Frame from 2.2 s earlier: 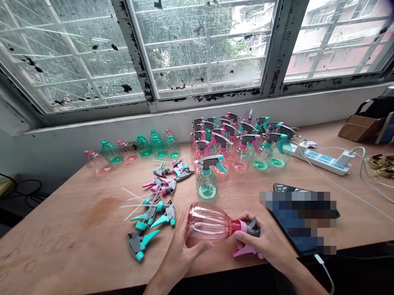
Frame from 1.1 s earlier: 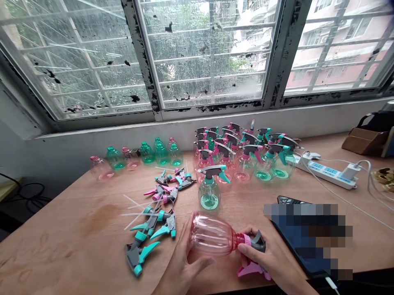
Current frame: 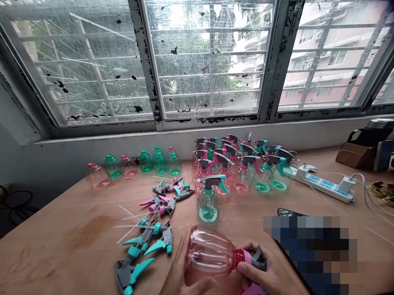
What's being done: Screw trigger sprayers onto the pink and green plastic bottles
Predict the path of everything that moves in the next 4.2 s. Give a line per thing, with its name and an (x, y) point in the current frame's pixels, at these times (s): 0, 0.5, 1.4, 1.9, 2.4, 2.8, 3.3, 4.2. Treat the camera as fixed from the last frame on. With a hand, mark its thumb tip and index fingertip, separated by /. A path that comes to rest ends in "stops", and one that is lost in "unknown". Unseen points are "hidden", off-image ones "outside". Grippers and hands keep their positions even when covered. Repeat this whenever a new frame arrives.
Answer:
pink plastic bottle: (211, 252) (211, 254) (207, 259) (206, 263) (207, 264) (208, 264) (208, 264) (210, 266)
pink and grey trigger sprayer: (255, 262) (254, 261) (252, 271) (251, 271) (253, 270) stops
left hand: (210, 282)/(193, 227) (209, 278)/(192, 227) outside/(184, 231) outside/(184, 233) outside/(184, 233) outside/(184, 233) outside/(185, 234) outside/(186, 235)
right hand: (239, 263)/(239, 260) (237, 263)/(238, 260) (231, 269)/(234, 265) (232, 270)/(235, 266) (233, 270)/(236, 266) (233, 270)/(237, 268) (233, 268)/(236, 267) (235, 267)/(237, 264)

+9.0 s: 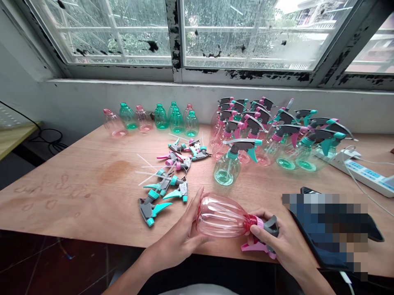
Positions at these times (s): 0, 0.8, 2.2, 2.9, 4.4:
left hand: (212, 239)/(200, 188) (218, 245)/(199, 190) (217, 245)/(202, 190) (214, 239)/(200, 188) (214, 243)/(201, 190)

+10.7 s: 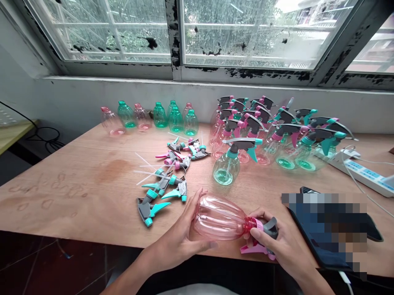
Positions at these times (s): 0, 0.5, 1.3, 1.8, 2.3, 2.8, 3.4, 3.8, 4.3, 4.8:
left hand: (215, 245)/(202, 190) (216, 244)/(201, 190) (211, 241)/(201, 190) (215, 244)/(201, 190) (215, 244)/(201, 190) (213, 241)/(201, 190) (213, 237)/(200, 189) (216, 239)/(202, 189) (216, 240)/(200, 188) (216, 244)/(199, 191)

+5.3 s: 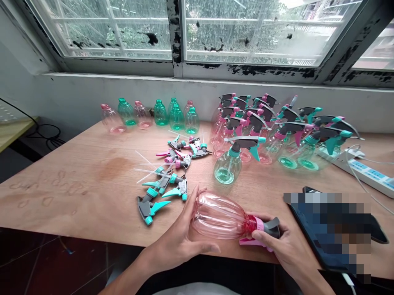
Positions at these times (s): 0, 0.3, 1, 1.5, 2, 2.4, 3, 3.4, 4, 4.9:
left hand: (217, 246)/(198, 186) (215, 240)/(201, 187) (213, 240)/(200, 188) (214, 241)/(200, 187) (214, 238)/(202, 188) (214, 240)/(201, 188) (212, 236)/(202, 188) (212, 238)/(201, 189) stops
right hand: (249, 229)/(247, 218) (251, 225)/(248, 222) stops

